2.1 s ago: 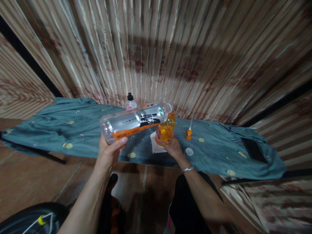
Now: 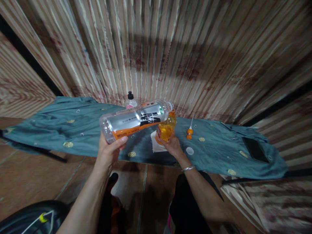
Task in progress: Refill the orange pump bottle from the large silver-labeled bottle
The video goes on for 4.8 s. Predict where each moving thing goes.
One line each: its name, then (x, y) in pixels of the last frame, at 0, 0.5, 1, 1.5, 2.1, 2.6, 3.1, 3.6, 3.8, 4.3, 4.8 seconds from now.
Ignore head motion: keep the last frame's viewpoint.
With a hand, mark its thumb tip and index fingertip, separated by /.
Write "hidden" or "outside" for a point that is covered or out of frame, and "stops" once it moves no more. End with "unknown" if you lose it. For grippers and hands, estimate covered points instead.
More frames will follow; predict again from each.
left hand: (129, 136)/(118, 125) (129, 136)/(119, 126) (129, 136)/(117, 125) (129, 136)/(118, 125) (128, 135)/(116, 123) (127, 134)/(120, 126) (127, 135)/(119, 124) (128, 135)/(121, 125) (128, 135)/(122, 125) (128, 135)/(123, 130) (127, 136)/(120, 124)

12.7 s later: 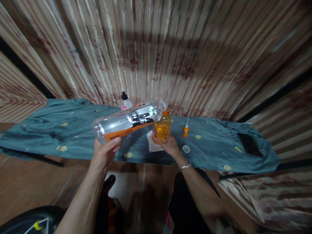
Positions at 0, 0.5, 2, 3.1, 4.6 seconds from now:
left hand: (122, 138)/(118, 126) (123, 137)/(117, 127) (121, 135)/(116, 120) (120, 141)/(116, 128) (121, 139)/(116, 130)

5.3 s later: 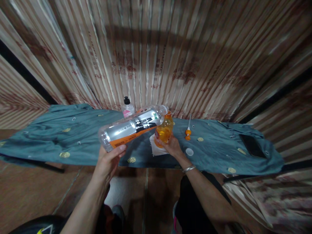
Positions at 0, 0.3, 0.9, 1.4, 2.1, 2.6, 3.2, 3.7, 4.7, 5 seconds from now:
left hand: (128, 145)/(121, 135) (129, 145)/(122, 135) (129, 144)/(121, 128) (127, 145)/(120, 133) (126, 145)/(115, 127) stops

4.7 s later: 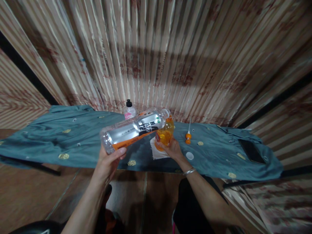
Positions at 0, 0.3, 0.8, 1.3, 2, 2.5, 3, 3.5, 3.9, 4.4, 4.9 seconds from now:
left hand: (128, 146)/(117, 127) (128, 147)/(118, 127) (128, 146)/(117, 126) (127, 145)/(119, 127) (128, 144)/(118, 125) (128, 143)/(120, 127) (127, 143)/(119, 132) (127, 143)/(119, 132) (127, 142)/(116, 131) (128, 142)/(119, 134) (128, 142)/(120, 135)

